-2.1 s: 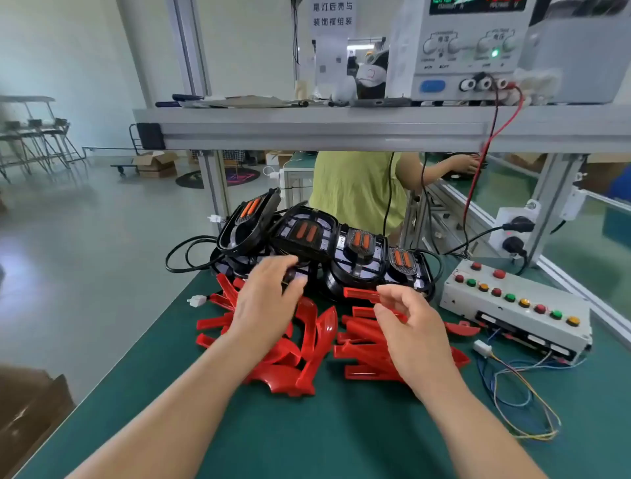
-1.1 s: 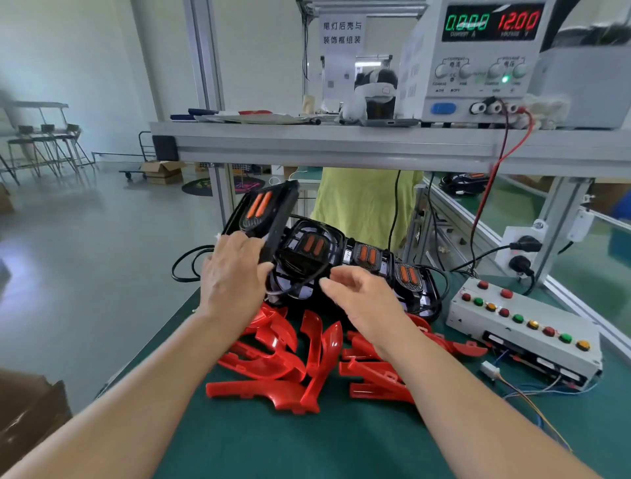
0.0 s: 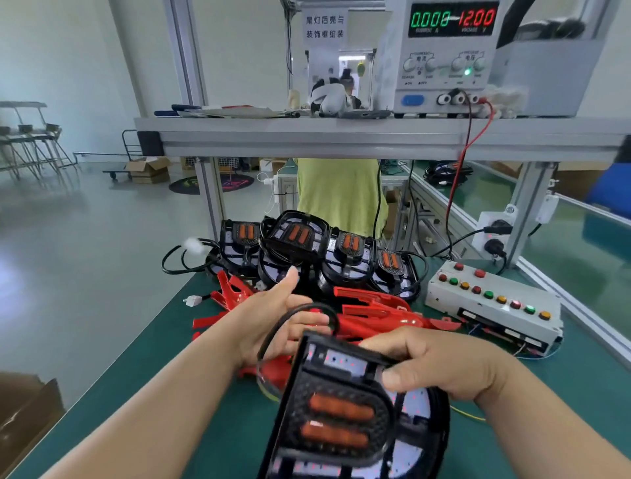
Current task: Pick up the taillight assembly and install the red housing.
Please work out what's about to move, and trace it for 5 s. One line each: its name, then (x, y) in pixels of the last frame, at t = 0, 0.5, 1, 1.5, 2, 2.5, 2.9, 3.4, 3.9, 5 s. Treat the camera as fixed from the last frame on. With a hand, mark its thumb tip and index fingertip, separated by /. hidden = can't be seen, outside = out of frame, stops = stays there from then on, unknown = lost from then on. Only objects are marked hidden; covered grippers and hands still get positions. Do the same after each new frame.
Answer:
black taillight assembly with power cord: (357, 419) (387, 397) (396, 415) (388, 418) (387, 407) (378, 404) (358, 400) (364, 395) (366, 396) (368, 402)
curved red housing piece: hidden hidden outside outside outside outside (298, 346) (379, 356) (387, 359) (388, 366)
left hand: (300, 269)/(320, 312) (336, 304)/(358, 292) (327, 322)/(327, 317) (369, 401)/(356, 327) unknown
right hand: (364, 375)/(331, 366) (400, 372)/(373, 350) (388, 376)/(370, 361) (375, 367)/(366, 358) (425, 371)/(419, 344) (438, 401)/(436, 407) (413, 372)/(404, 387) (417, 352)/(387, 355) (419, 351)/(387, 349) (412, 346)/(381, 353)

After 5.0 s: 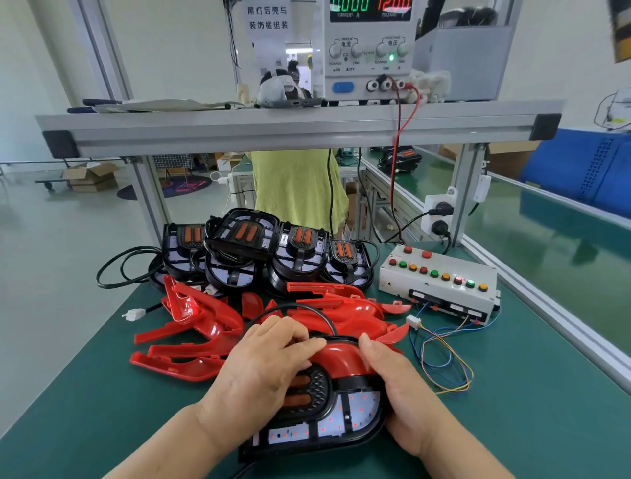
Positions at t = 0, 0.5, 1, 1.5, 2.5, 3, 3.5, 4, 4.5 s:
curved red housing piece: (330, 357) (330, 357) (331, 358) (315, 360) (313, 357) stops
left hand: (296, 368)/(322, 342) (289, 368)/(319, 343) (304, 371)/(327, 347) (269, 351)/(286, 353) (266, 348)/(280, 343) (276, 284)/(278, 288) (261, 349)/(280, 353) (263, 350)/(276, 351) (256, 304)/(265, 304)
right hand: (359, 332)/(332, 343) (369, 334)/(339, 341) (329, 373)/(332, 353) (332, 377)/(335, 354) (333, 373)/(337, 347) (337, 370)/(334, 353) (334, 384)/(335, 358) (329, 390)/(329, 359) (331, 382)/(327, 353)

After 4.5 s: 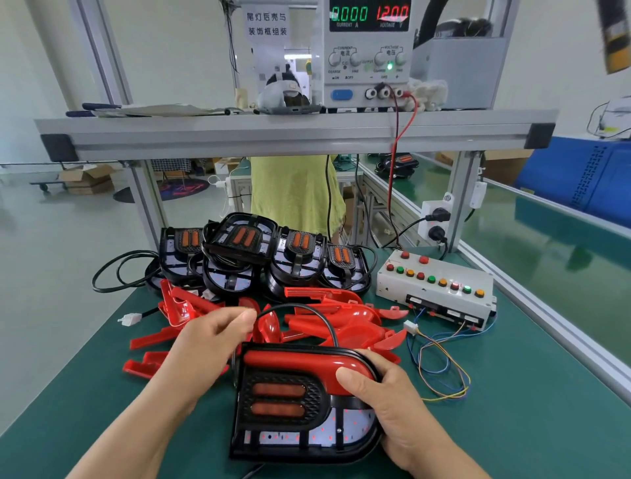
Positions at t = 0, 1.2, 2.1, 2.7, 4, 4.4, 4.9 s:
black taillight assembly with power cord: (305, 403) (305, 400) (305, 402) (300, 395) (309, 392) stops
curved red housing piece: (324, 294) (324, 298) (325, 302) (328, 306) (313, 430) (310, 431) (305, 426)
left hand: (254, 310)/(263, 309) (296, 298)/(290, 293) (299, 302)/(303, 303) (269, 317)/(287, 308) (255, 427)/(267, 406) (251, 434)/(265, 410) (242, 419)/(260, 418)
right hand: (329, 388)/(325, 359) (335, 380)/(329, 362) (338, 377)/(330, 360) (346, 370)/(331, 355) (354, 357)/(331, 356) (332, 426)/(326, 364) (332, 423)/(326, 369)

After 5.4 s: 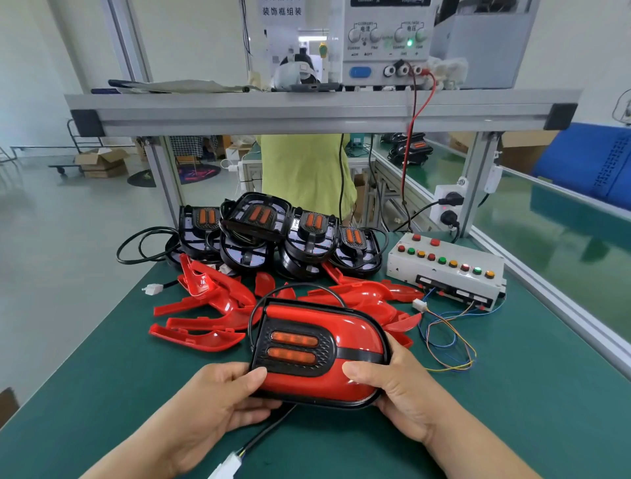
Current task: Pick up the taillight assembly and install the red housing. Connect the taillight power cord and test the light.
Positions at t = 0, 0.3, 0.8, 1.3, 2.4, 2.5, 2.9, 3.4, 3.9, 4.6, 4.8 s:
black taillight assembly with power cord: (317, 353) (317, 353) (317, 351) (318, 346) (324, 352) (329, 346) (346, 394) (347, 388) (353, 387) stops
curved red housing piece: (324, 319) (325, 320) (326, 316) (330, 313) (333, 313) (343, 307) (347, 345) (353, 350) (361, 351) stops
curved red housing piece: (315, 385) (315, 387) (316, 384) (315, 378) (323, 392) (325, 388) (358, 436) (348, 426) (355, 422) stops
white test connector with colored wires: (420, 305) (420, 305) (420, 305) (420, 305) (420, 305) (420, 305) (420, 305) (420, 305) (420, 305) (408, 288) (406, 297)
left hand: (265, 374)/(280, 379) (264, 375)/(276, 378) (263, 372)/(275, 375) (273, 394)/(260, 385) (234, 326)/(228, 320) (238, 337)/(234, 323) (203, 246)/(172, 211) (245, 223)/(235, 176) (332, 239)/(338, 241) (366, 300)/(374, 281) (368, 307)/(379, 290)
right hand: (340, 385)/(337, 334) (340, 386)/(336, 334) (341, 383)/(336, 333) (344, 376)/(339, 332) (366, 388)/(340, 336) (375, 385)/(343, 333) (399, 413)/(357, 354) (381, 411)/(378, 356) (444, 289)/(437, 292) (410, 286)/(409, 292) (403, 298)/(398, 299)

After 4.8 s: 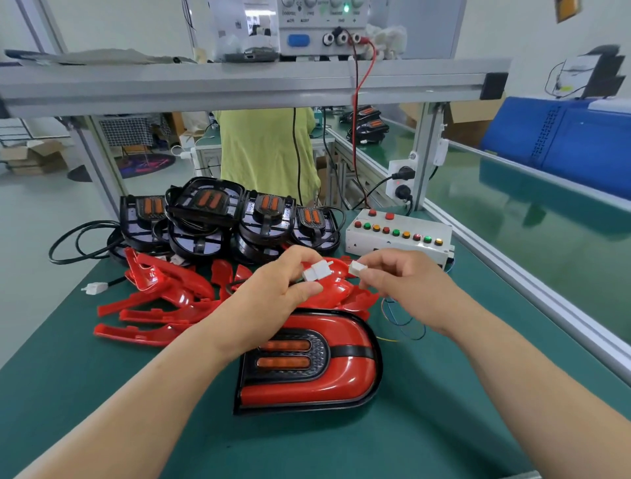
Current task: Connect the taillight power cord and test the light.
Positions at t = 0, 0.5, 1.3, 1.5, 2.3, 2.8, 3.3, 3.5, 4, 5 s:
white test connector with colored wires: (358, 269) (358, 276) (349, 279) (344, 284) (342, 282) (341, 279) (349, 302) stops
left hand: (320, 281)/(330, 264) (317, 294)/(322, 280) (326, 303)/(335, 291) (328, 297)/(344, 279) (322, 291)/(326, 278) (322, 280)/(328, 280) (248, 271)/(250, 253) (241, 284)/(243, 271) (244, 285)/(247, 277) (248, 287)/(249, 280)
right hand: (354, 270)/(350, 271) (357, 286)/(353, 270) (348, 292)/(340, 274) (343, 296)/(340, 285) (343, 294)/(343, 274) (341, 288)/(341, 280) (368, 242)/(356, 260) (356, 245)/(366, 263) (336, 250)/(354, 250) (358, 243)/(373, 222)

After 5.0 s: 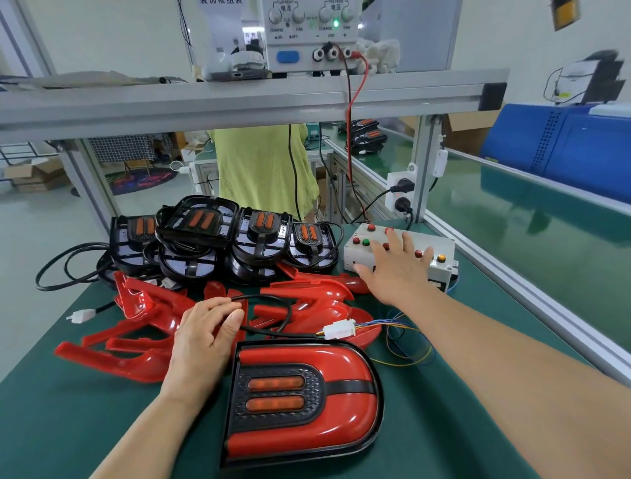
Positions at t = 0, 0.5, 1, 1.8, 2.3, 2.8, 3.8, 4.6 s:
white test connector with colored wires: (347, 329) (347, 329) (347, 329) (347, 329) (347, 329) (347, 329) (347, 329) (339, 301)
right hand: (356, 261)/(372, 238) (357, 260)/(372, 240) (357, 261)/(373, 238) (357, 265)/(373, 243) (358, 267)/(374, 241) (357, 266)/(374, 240) (334, 266)/(335, 276) (331, 308)/(333, 304)

